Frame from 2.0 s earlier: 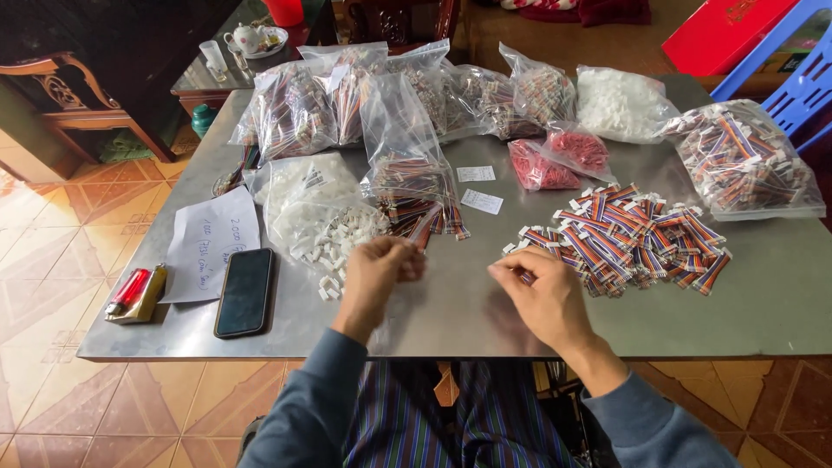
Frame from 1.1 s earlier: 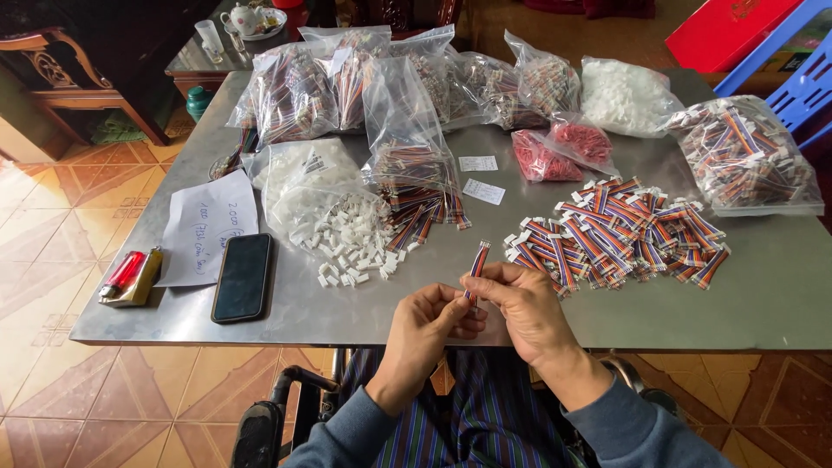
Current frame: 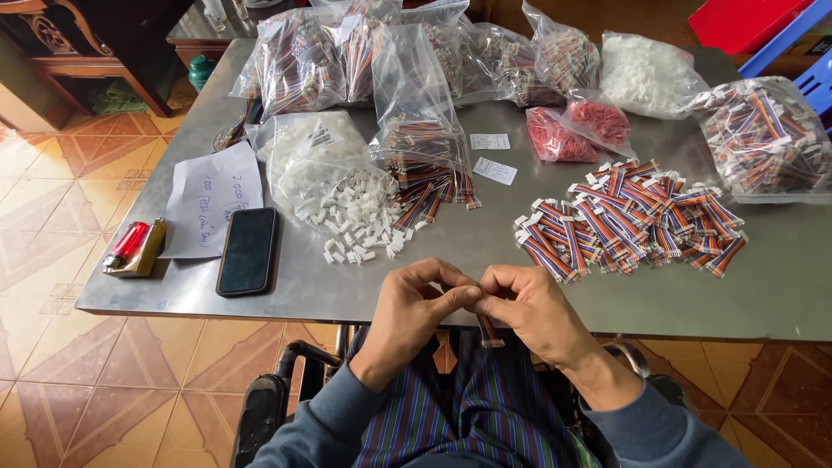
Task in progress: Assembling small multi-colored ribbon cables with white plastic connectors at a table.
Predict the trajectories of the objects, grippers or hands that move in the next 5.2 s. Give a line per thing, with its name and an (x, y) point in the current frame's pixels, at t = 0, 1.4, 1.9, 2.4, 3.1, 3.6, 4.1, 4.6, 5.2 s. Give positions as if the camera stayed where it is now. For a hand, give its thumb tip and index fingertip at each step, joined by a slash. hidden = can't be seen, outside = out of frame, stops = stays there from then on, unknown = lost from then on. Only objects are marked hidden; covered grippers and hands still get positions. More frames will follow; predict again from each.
multi-colored ribbon cable: (486, 325) (482, 248) (475, 249) (480, 250) (485, 255) (481, 252) (480, 254) (477, 254) (470, 279)
white plastic connector: hidden (454, 245) (465, 242) (469, 246) (475, 249) (473, 250) (473, 251) (466, 252) hidden
left hand: (484, 292)/(475, 289) (458, 246)/(457, 240) (457, 238)/(465, 230) (462, 239)/(471, 230) (473, 253)/(477, 234) (468, 251)/(473, 234) (467, 254)/(475, 238) (461, 255)/(468, 240) (470, 263)/(478, 275)
right hand: (465, 298)/(476, 311) (486, 250)/(489, 260) (484, 253)/(482, 263) (487, 254)/(487, 264) (482, 258)/(492, 267) (483, 257)/(491, 271) (482, 258)/(485, 269) (478, 260)/(479, 270) (471, 271)/(467, 287)

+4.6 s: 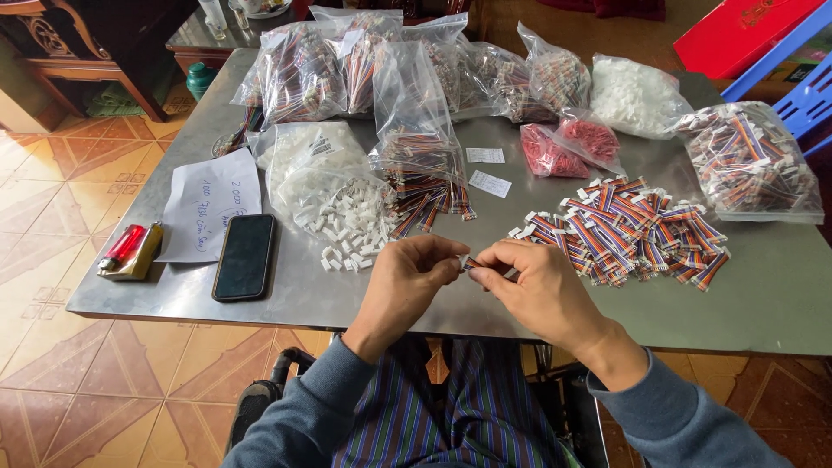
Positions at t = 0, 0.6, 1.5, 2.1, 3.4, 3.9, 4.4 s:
multi-colored ribbon cable: (474, 264) (467, 288) (496, 281) (515, 276) hidden hidden hidden
white plastic connector: (464, 261) hidden hidden (503, 245) hidden hidden hidden
multi-colored ribbon cable: hidden hidden hidden hidden (473, 249) (468, 299) (478, 334)
left hand: (459, 264)/(466, 250) (467, 272)/(475, 285) (467, 267)/(469, 283) (396, 224)/(397, 214) (473, 283)/(471, 288) (459, 282)/(458, 273) (459, 299)/(451, 304)
right hand: (475, 270)/(476, 279) (468, 280)/(464, 296) (467, 283)/(465, 290) (502, 255)/(498, 262) (449, 271)/(455, 277) (458, 283)/(462, 289) (452, 310)/(469, 322)

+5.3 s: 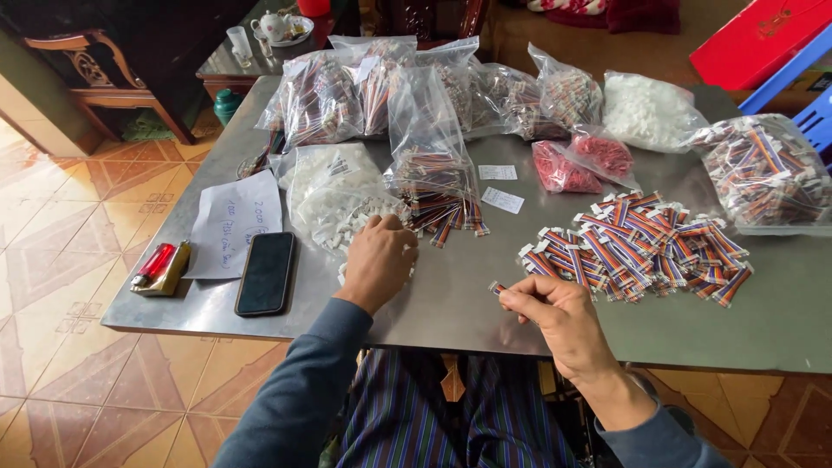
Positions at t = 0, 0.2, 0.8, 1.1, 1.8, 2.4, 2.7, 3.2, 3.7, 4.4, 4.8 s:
multi-colored ribbon cable: (501, 290) (502, 284) (488, 273) (486, 272) (490, 276) (491, 278) (491, 279) (489, 281) (480, 286) (518, 272) (536, 265)
white plastic connector: hidden hidden (475, 268) (476, 267) (481, 273) (482, 275) (483, 276) (481, 278) (478, 282) (505, 261) (518, 252)
left hand: (414, 254)/(415, 248) (425, 244)/(421, 241) (469, 267)/(473, 264) (470, 263)/(476, 259) (476, 266)/(480, 262) (480, 278)/(481, 264) (481, 280)/(483, 266) (477, 281)/(480, 267) (476, 276)/(482, 282) (476, 288)/(481, 305) (448, 247)/(438, 234)
right hand: (499, 295)/(502, 305) (501, 290)/(505, 298) (495, 277)/(497, 288) (495, 279)/(495, 288) (492, 281)/(495, 293) (494, 283)/(493, 291) (491, 283)/(494, 295) (491, 286)/(491, 297) (483, 291)/(476, 304) (478, 298)/(476, 313) (535, 277)/(537, 255)

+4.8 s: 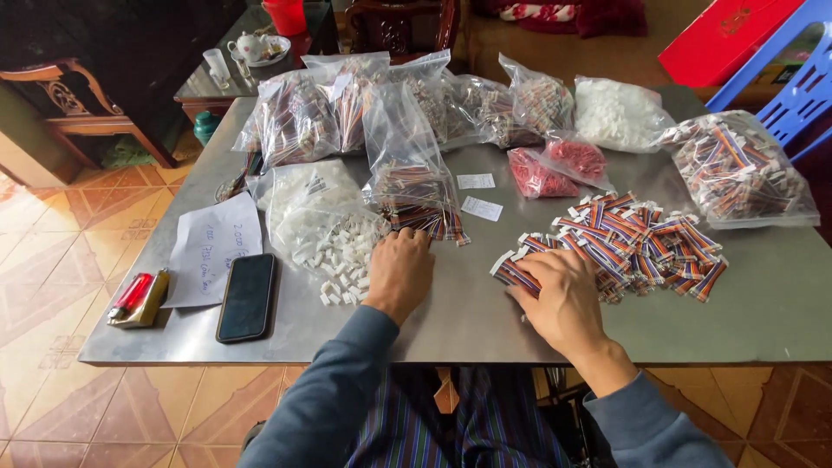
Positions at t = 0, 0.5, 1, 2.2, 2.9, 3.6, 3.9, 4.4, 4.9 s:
multi-colored ribbon cable: hidden hidden (463, 277) (458, 349) (439, 328) (464, 294) (478, 280) stops
left hand: (431, 261)/(421, 249) (411, 244)/(408, 243) (466, 311)/(450, 277) (455, 313)/(447, 311) (447, 337)/(442, 318) (443, 300)/(448, 295) (462, 279)/(463, 273) (458, 272)/(467, 263) (462, 274)/(472, 266)
right hand: (517, 287)/(518, 265) (523, 282)/(530, 262) (446, 303)/(449, 308) (432, 326)/(440, 336) (445, 336)/(440, 341) (465, 299)/(467, 305) (484, 289)/(485, 298) (485, 285)/(486, 298) (489, 288)/(491, 302)

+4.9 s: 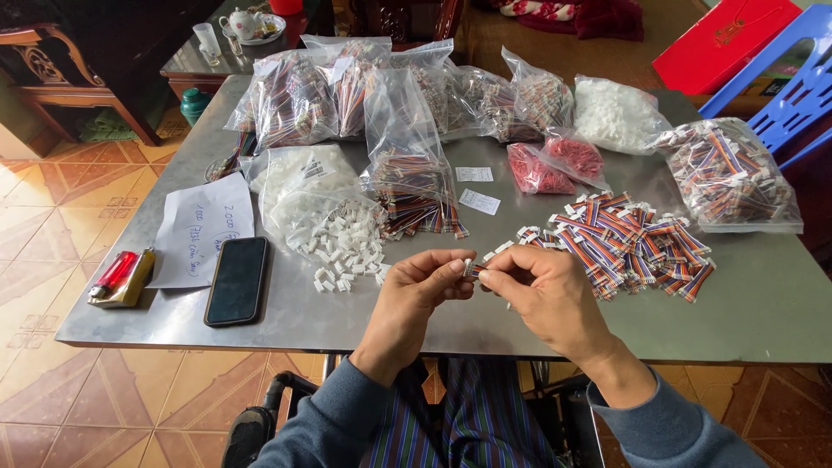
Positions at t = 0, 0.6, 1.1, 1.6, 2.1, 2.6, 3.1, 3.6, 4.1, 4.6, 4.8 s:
multi-colored ribbon cable: (478, 270) (482, 278) (481, 273) (480, 270) (480, 273) (476, 275) (471, 276) (461, 294) (457, 305) (475, 308) (503, 283)
white plastic connector: (468, 266) (474, 274) (473, 270) (472, 270) (473, 270) (468, 273) (462, 272) hidden hidden hidden (498, 277)
left hand: (462, 261)/(471, 254) (472, 274)/(473, 260) (469, 272)/(473, 259) (467, 273)/(472, 260) (467, 272)/(471, 259) (464, 275)/(471, 264) (459, 266)/(465, 262) (454, 280)/(462, 295) (452, 285)/(457, 305) (475, 282)/(475, 301) (482, 271)/(475, 265)
right hand: (488, 276)/(490, 290) (484, 283)/(489, 292) (489, 277)/(492, 292) (480, 276)/(486, 289) (480, 280)/(482, 287) (481, 281)/(479, 288) (475, 276)/(469, 292) (465, 289)/(465, 303) (458, 300)/(461, 313) (476, 293)/(471, 304) (500, 288)/(499, 298)

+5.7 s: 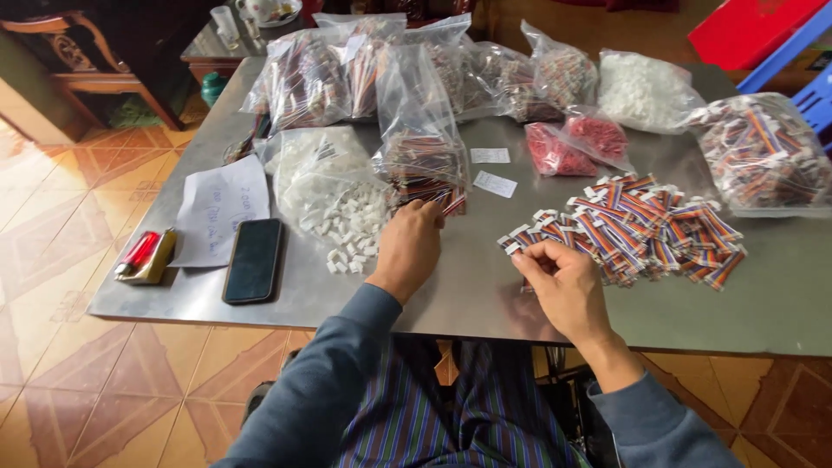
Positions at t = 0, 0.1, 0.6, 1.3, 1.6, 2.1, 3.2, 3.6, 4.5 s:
multi-colored ribbon cable: hidden hidden (460, 228) (466, 250) (467, 264) (467, 291) (458, 302) (479, 282) (472, 266)
left hand: (431, 227)/(437, 225) (428, 235)/(442, 236) (462, 234)/(462, 243) (465, 274)/(440, 265) (470, 288)/(444, 272) (465, 320)/(446, 300) (450, 300)/(447, 301) (404, 264)/(407, 260) (458, 256)/(465, 248)
right hand: (514, 261)/(516, 267) (511, 260)/(514, 268) (468, 251)/(471, 261) (461, 272)/(466, 267) (447, 278)/(451, 284) (461, 286)/(463, 288) (460, 307)/(455, 316) (480, 286)/(480, 295) (482, 268)/(481, 280)

